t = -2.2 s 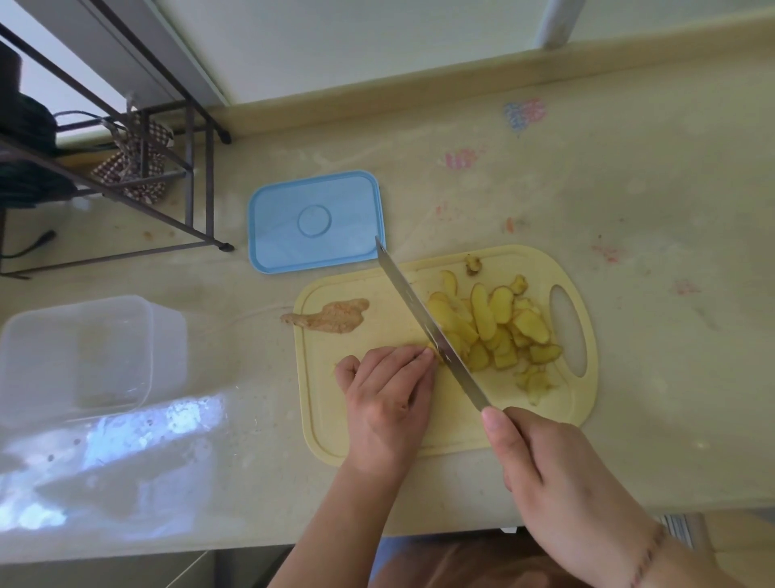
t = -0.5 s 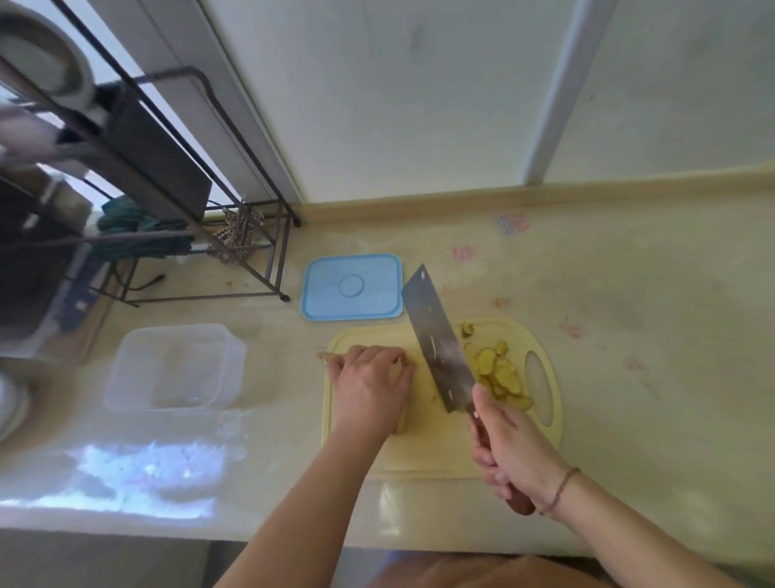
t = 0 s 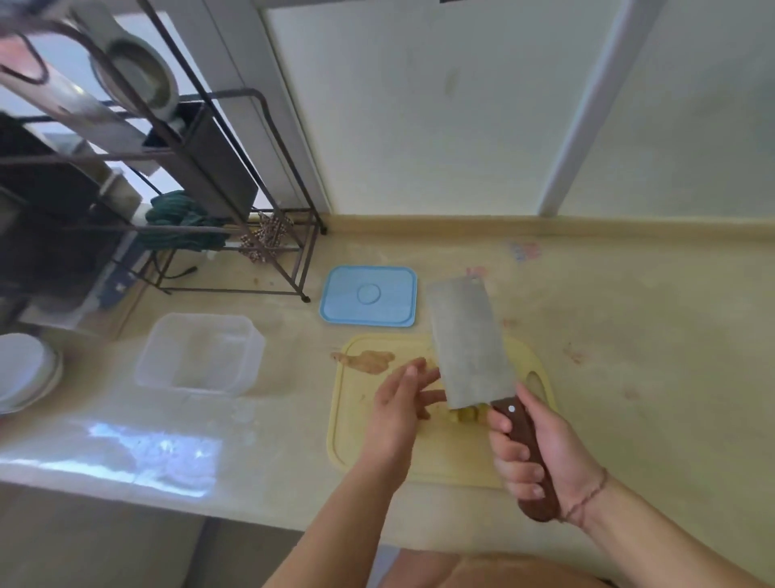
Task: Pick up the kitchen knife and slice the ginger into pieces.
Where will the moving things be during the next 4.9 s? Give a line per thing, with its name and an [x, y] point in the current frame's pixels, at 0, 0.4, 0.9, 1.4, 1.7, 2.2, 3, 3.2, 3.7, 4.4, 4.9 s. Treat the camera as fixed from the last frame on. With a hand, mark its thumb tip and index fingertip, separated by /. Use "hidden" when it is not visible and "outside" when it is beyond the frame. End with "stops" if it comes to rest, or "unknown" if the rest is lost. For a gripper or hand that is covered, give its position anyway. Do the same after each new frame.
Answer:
steel cleaver with wooden handle: [477, 364] [505, 366] [541, 384] [517, 407] [459, 422] [440, 423] [442, 423] [439, 424] [436, 435] [432, 436] [425, 427]
thick chunk of ginger: [399, 420] [399, 420] [399, 420] [399, 420] [395, 421] [422, 431] [418, 432] [419, 439] [420, 450] stops
left hand: [413, 369]/[431, 366] [441, 385]/[445, 387] [420, 358]/[418, 349] [409, 364]/[408, 356] [398, 431]/[397, 401] [433, 435]/[421, 416] [430, 435]/[422, 422] [430, 439]/[423, 424] [428, 441]/[423, 431] stops
right hand: [505, 374]/[504, 428] [538, 378]/[533, 430] [576, 402]/[566, 460] [549, 436]/[542, 498] [486, 461]/[494, 515] [466, 463]/[477, 512] [475, 462]/[498, 512] [472, 462]/[494, 512] [487, 491]/[474, 502] [484, 493]/[492, 529] [459, 476]/[483, 525]

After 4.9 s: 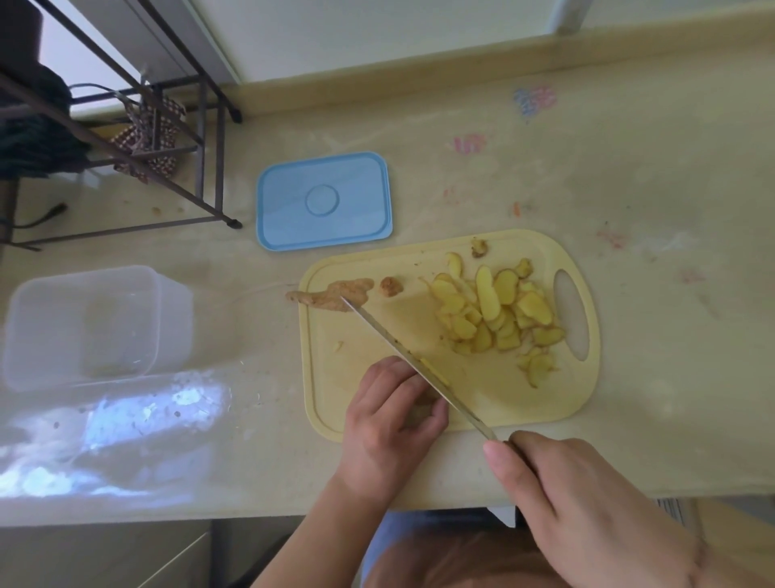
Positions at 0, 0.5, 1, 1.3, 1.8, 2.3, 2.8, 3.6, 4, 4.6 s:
steel cleaver with wooden handle: [436, 383] [410, 354] [433, 360] [434, 380] [424, 374] [410, 353] [464, 274] [537, 246] [561, 238] [545, 258]
thick chunk of ginger: [424, 398] [426, 396] [424, 397] [425, 398] [424, 398] [424, 390] [411, 377] [422, 384] [427, 386] hidden
left hand: [435, 386]/[425, 374] [439, 382]/[428, 373] [438, 386]/[422, 378] [436, 383]/[426, 376] [437, 383]/[427, 376] [438, 387]/[429, 376] [432, 356]/[426, 344] [421, 391]/[431, 376] [446, 317]/[456, 309] [475, 297]/[499, 279]
right hand: [505, 461]/[536, 499] [468, 407]/[484, 450] [497, 419]/[532, 469] [504, 439]/[541, 492] [489, 428]/[521, 478] [466, 399]/[491, 443] [518, 313]/[523, 381] [598, 276]/[572, 363] [626, 276]/[603, 360] [604, 290]/[592, 363]

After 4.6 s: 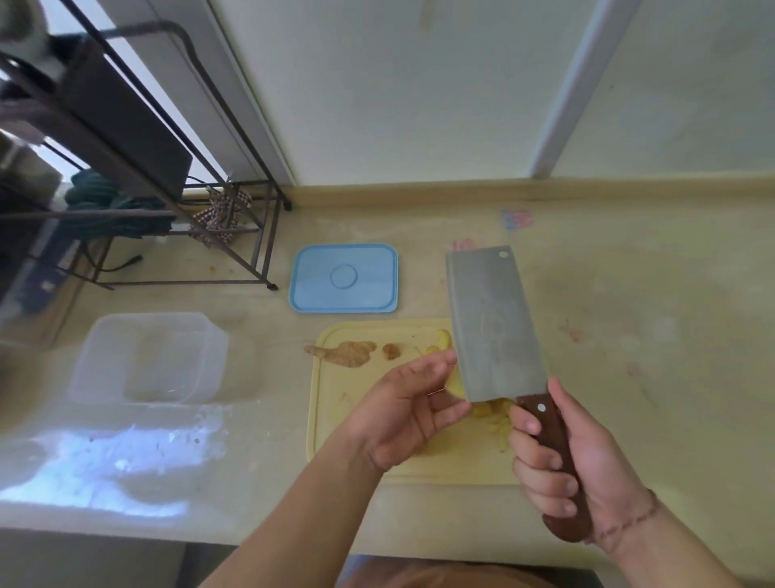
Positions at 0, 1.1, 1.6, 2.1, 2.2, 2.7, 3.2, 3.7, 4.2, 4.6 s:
steel cleaver with wooden handle: [504, 346] [431, 425] [413, 413] [409, 445] [410, 447] [403, 441] [392, 428] [376, 406] [396, 435] [392, 429]
thick chunk of ginger: hidden [392, 423] [392, 421] [385, 438] [381, 439] stops
left hand: [452, 368]/[472, 356] [408, 433]/[388, 416] [402, 425]/[389, 410] [400, 428]/[395, 420] [401, 430]/[393, 420] [395, 428]/[393, 425] [397, 428]/[390, 423] [400, 433]/[388, 424] [392, 426]/[387, 425] [395, 428]/[391, 425]
right hand: [545, 374]/[533, 429] [473, 469]/[478, 505] [445, 443]/[477, 495] [445, 484]/[494, 531] [449, 494]/[494, 541] [451, 500]/[495, 533] [430, 460]/[475, 514] [413, 447]/[450, 496] [437, 477]/[481, 527] [430, 469]/[470, 519]

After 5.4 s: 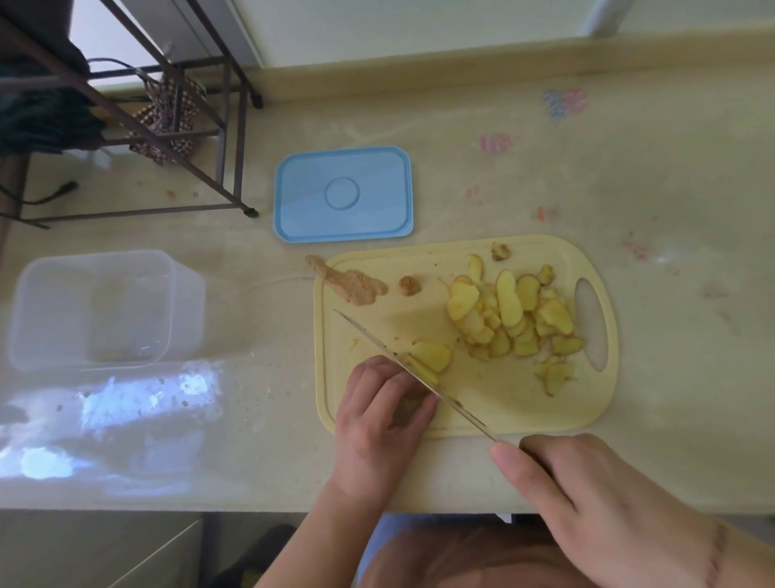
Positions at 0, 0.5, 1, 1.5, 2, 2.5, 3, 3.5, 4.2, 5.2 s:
steel cleaver with wooden handle: [436, 392] [432, 388] [433, 393] [434, 393] [425, 385] [414, 364] [453, 384] [439, 392] [432, 386] [417, 358]
right hand: [505, 452]/[559, 491] [497, 437]/[552, 487] [500, 445]/[559, 498] [501, 450]/[554, 498] [483, 429]/[528, 484] [478, 404]/[525, 453] [525, 439]/[569, 484] [518, 453]/[575, 490] [494, 433]/[537, 482] [479, 398]/[522, 446]

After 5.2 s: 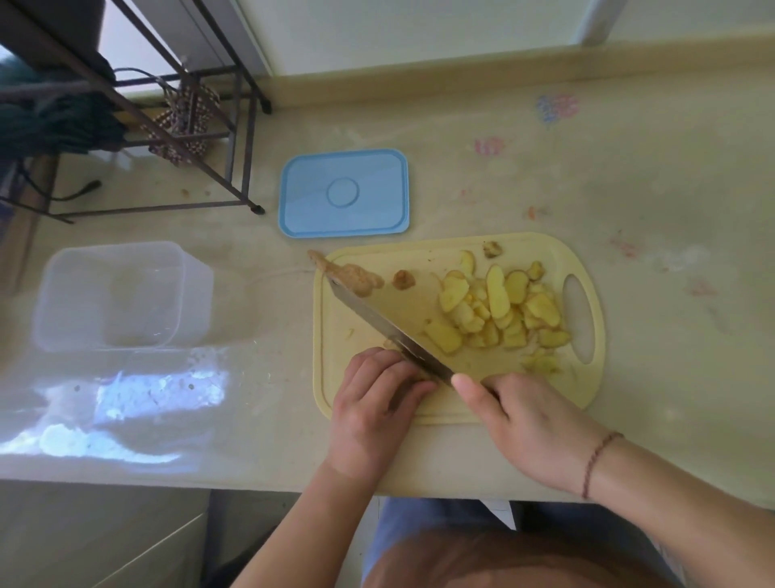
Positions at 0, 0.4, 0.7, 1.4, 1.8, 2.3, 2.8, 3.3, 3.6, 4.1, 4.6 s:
steel cleaver with wooden handle: [406, 343] [467, 336] [504, 342] [541, 311] [427, 364] [425, 377] [422, 377] [410, 366] [426, 377] [433, 346] [419, 374]
left hand: [424, 369]/[412, 369] [425, 373]/[409, 368] [353, 319]/[370, 316] [407, 338]/[401, 336] [414, 381]/[404, 366] [409, 374]/[409, 370] stops
right hand: [460, 380]/[504, 429] [515, 372]/[552, 431] [580, 377]/[590, 464] [612, 347]/[611, 436] [482, 402]/[527, 458] [485, 429]/[541, 466] [487, 431]/[537, 468] [461, 401]/[510, 455] [487, 412]/[543, 474] [485, 377]/[526, 434] [479, 419]/[538, 469]

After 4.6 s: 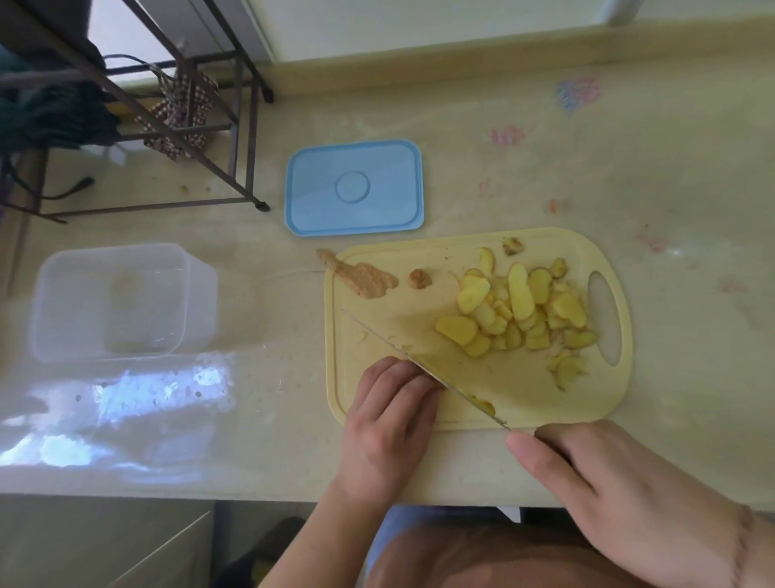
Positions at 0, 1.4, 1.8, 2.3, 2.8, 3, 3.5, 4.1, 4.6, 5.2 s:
steel cleaver with wooden handle: [446, 384] [437, 381] [445, 384] [440, 383] [442, 387] [449, 389] [433, 349] [443, 383] [488, 291] [541, 275]
left hand: [425, 383]/[425, 373] [424, 382]/[425, 376] [424, 383]/[426, 372] [423, 384]/[424, 375] [420, 384]/[423, 377] [422, 386]/[425, 375] [423, 384]/[424, 379] [418, 383]/[426, 373] [425, 382]/[424, 376] [456, 305]/[485, 307]
right hand: [517, 436]/[576, 484] [501, 430]/[565, 478] [517, 423]/[571, 485] [506, 427]/[565, 485] [507, 429]/[564, 484] [520, 441]/[579, 494] [488, 392]/[537, 441] [506, 430]/[563, 482] [544, 308]/[566, 387] [590, 291]/[592, 368]

